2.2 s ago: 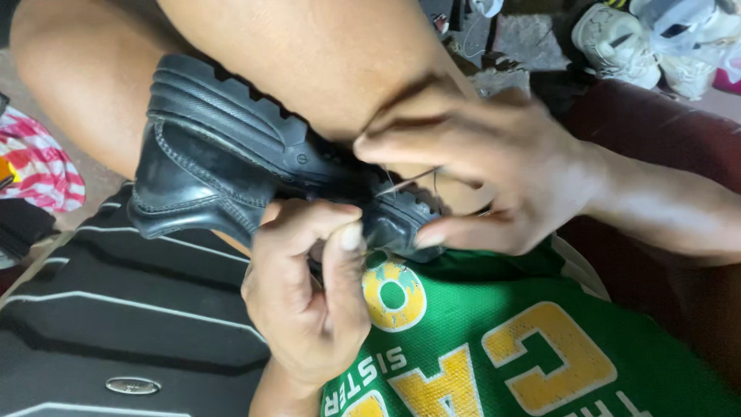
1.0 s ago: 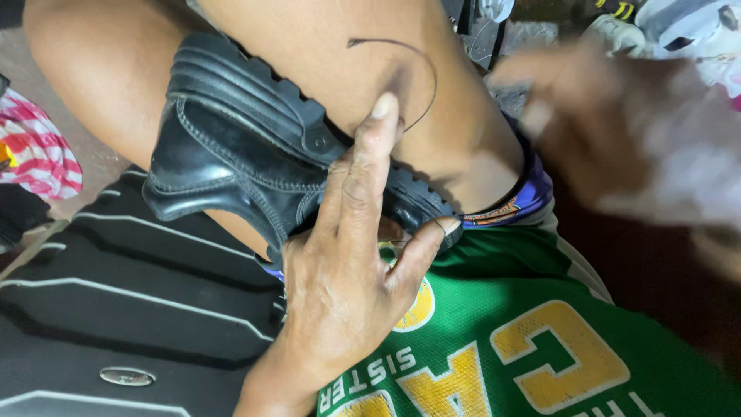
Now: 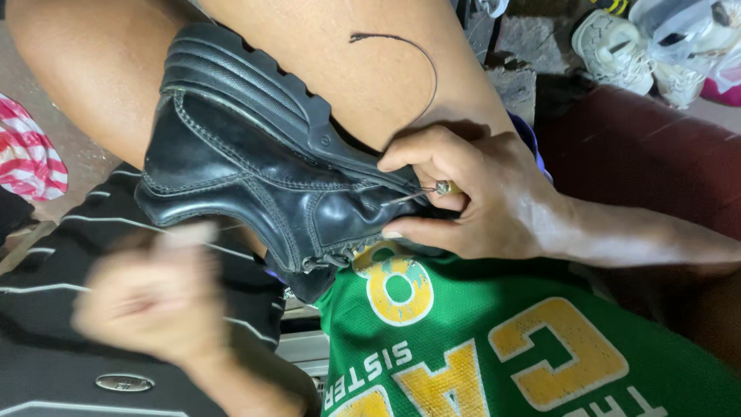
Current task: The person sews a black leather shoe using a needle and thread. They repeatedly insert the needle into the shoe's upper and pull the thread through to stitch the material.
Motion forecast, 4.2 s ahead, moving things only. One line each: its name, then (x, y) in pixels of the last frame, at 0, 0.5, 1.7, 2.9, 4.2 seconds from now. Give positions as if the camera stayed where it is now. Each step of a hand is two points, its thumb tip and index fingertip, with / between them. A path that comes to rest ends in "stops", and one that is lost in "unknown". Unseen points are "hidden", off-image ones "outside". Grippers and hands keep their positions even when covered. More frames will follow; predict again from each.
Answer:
black leather shoe: (289, 162) (290, 166) (287, 173) (283, 176) (303, 182)
stitching awl needle: (435, 189) (460, 181) (408, 187) (374, 183) (417, 183)
left hand: (183, 218)/(171, 278) (305, 244)/(282, 241) (304, 239)/(285, 214) (328, 243)/(310, 222) (345, 231)/(327, 196)
right hand: (396, 233)/(393, 156) (482, 218)/(440, 128) (454, 173)/(447, 181) (333, 201)/(362, 206) (495, 194)/(432, 169)

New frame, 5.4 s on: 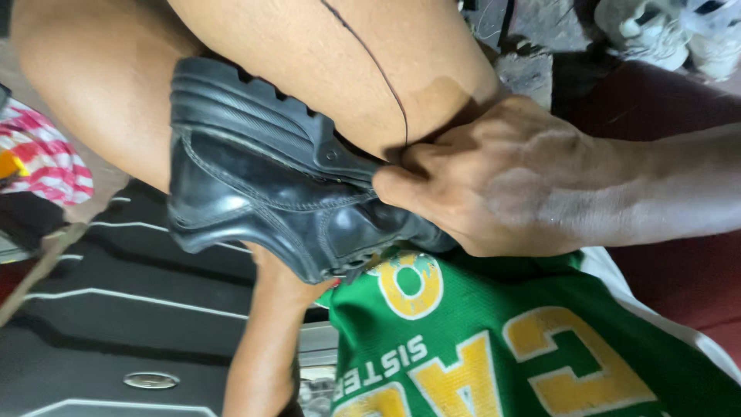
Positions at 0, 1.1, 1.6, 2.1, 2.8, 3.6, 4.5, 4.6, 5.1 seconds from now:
black leather shoe: (303, 185) (301, 189) (299, 184) (299, 182) (287, 183) (296, 189) (300, 188) stops
stitching awl needle: hidden (443, 185) (410, 196) (404, 195) hidden hidden hidden hidden (474, 234)
dark thread: (382, 75) (382, 75) (382, 75) (382, 75) (382, 75) (382, 75) (397, 99) stops
left hand: (345, 238)/(324, 188) (193, 281)/(201, 285) (337, 244)/(318, 204) (334, 246)/(320, 208) (325, 246)/(309, 212) (417, 222)/(410, 199) (453, 197)/(425, 180) (439, 203)/(422, 191) (399, 218)/(383, 230)
right hand: (410, 182)/(395, 173) (432, 196)/(442, 189) (433, 205)/(441, 187) (446, 190)/(435, 180) (464, 178)/(507, 125) (460, 216)/(476, 161) (475, 199)/(492, 159) (482, 197)/(504, 152) (436, 244)/(427, 202)

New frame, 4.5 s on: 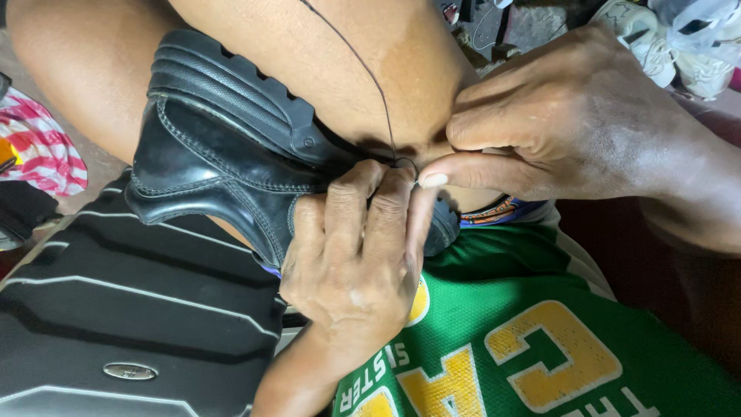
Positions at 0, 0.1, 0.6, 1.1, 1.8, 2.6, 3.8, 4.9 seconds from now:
stitching awl needle: hidden hidden (447, 213) (519, 167) (484, 174) (446, 182) (403, 186) (333, 173)
dark thread: (373, 79) (372, 78) (374, 78) (386, 213) (426, 225) (402, 78) (402, 78) hidden
left hand: (429, 177)/(400, 158) (415, 183)/(397, 169) (375, 196)/(357, 205) (370, 224)/(375, 163) (436, 229)/(331, 123) (276, 249)/(267, 239) (317, 235)/(292, 232) (312, 251)/(293, 231)
right hand: (454, 185)/(472, 148) (462, 184)/(485, 142) (410, 222)/(403, 181) (486, 214)/(484, 202) (490, 56)/(516, 44) (432, 223)/(408, 156) (430, 224)/(386, 149) (294, 178)/(331, 179)

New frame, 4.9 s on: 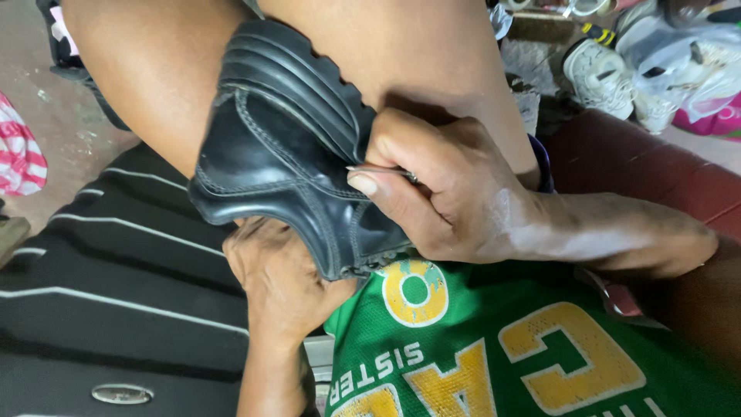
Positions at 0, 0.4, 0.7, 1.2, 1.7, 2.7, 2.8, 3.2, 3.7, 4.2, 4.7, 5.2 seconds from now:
black leather shoe: (318, 171) (324, 174) (326, 175) (326, 192) (331, 189) (328, 180) (331, 176) (336, 190) (341, 177) (341, 173) (336, 186) (340, 171)
stitching awl needle: (405, 176) (421, 182) (431, 186) (446, 192) (445, 192) (430, 190) (432, 189) (441, 187) (452, 186) (450, 187) (436, 192) (443, 181)
left hand: (351, 255)/(332, 233) (350, 238)/(324, 229) (358, 237)/(339, 195) (347, 234)/(317, 196) (354, 237)/(328, 199) (363, 237)/(344, 195) (367, 230)/(342, 188) (361, 239)/(331, 217) (352, 251)/(335, 236) (263, 233)/(280, 237) (366, 229)/(350, 193) (367, 224)/(346, 184)
right hand: (366, 180)/(401, 183) (431, 162)/(440, 182) (573, 84)/(536, 88) (513, 202)/(480, 180) (511, 218)/(470, 180) (480, 190)/(457, 179) (457, 184)/(448, 173) (476, 195)/(466, 198) (481, 187)/(481, 183) (475, 194)/(481, 185) (486, 189)/(468, 189) (473, 191)/(480, 173)

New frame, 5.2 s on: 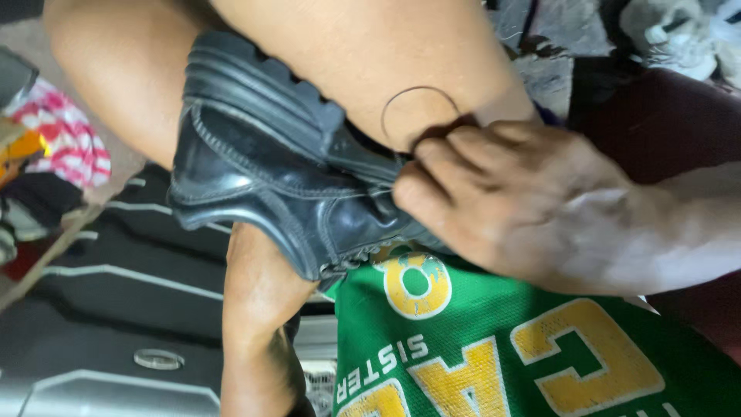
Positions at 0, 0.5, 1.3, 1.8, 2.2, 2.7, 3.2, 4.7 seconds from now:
black leather shoe: (310, 174) (307, 168) (293, 182) (309, 181) (296, 183) (302, 180) (307, 174) (307, 170)
stitching awl needle: (409, 182) (418, 170) (476, 173) (406, 193) (445, 242) (555, 65) (426, 227) hidden
dark thread: (403, 91) (392, 99) (391, 105) (347, 234) (410, 226) (444, 117) (441, 255) (270, 48)
left hand: (339, 226)/(319, 186) (346, 234)/(330, 201) (446, 200)/(416, 172) (323, 248)/(308, 222) (416, 244)/(395, 159) (452, 259)/(346, 134) (443, 248)/(381, 153) (323, 239)/(304, 241)
right hand: (433, 194)/(442, 175) (438, 194)/(479, 141) (489, 211)/(535, 155) (425, 225)/(386, 139) (457, 243)/(451, 227) (495, 57)/(524, 49) (456, 210)/(423, 178) (420, 180)/(377, 161)

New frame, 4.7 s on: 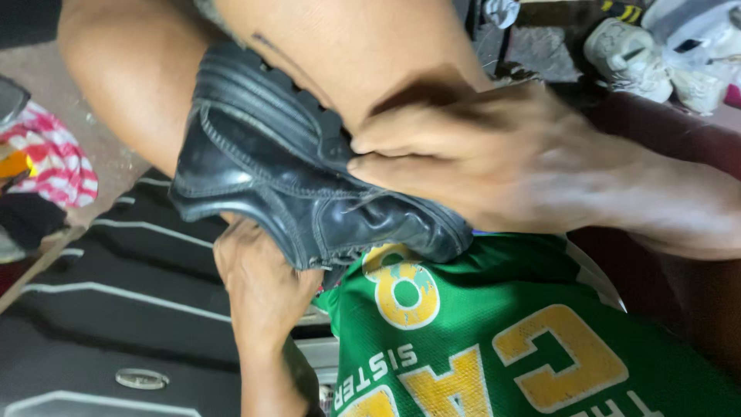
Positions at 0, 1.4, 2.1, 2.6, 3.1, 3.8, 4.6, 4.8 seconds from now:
black leather shoe: (307, 171) (312, 185) (312, 184) (314, 185) (311, 189) (306, 188) (306, 182) (305, 177)
stitching awl needle: hidden (457, 130) (437, 141) (344, 162) (398, 141) (322, 100) (420, 135) (460, 106)
left hand: (321, 236)/(303, 239) (328, 231)/(313, 224) (329, 232)/(314, 220) (339, 229)/(316, 210) (335, 226)/(311, 207) (330, 228)/(307, 206) (333, 224)/(311, 205) (325, 222)/(308, 216)
right hand: (412, 174)/(373, 156) (440, 142)/(432, 144) (424, 167)/(415, 166) (386, 163)/(343, 141) (403, 151)/(394, 148) (354, 124)/(294, 87) (437, 171)/(456, 178) (413, 159)/(430, 158)

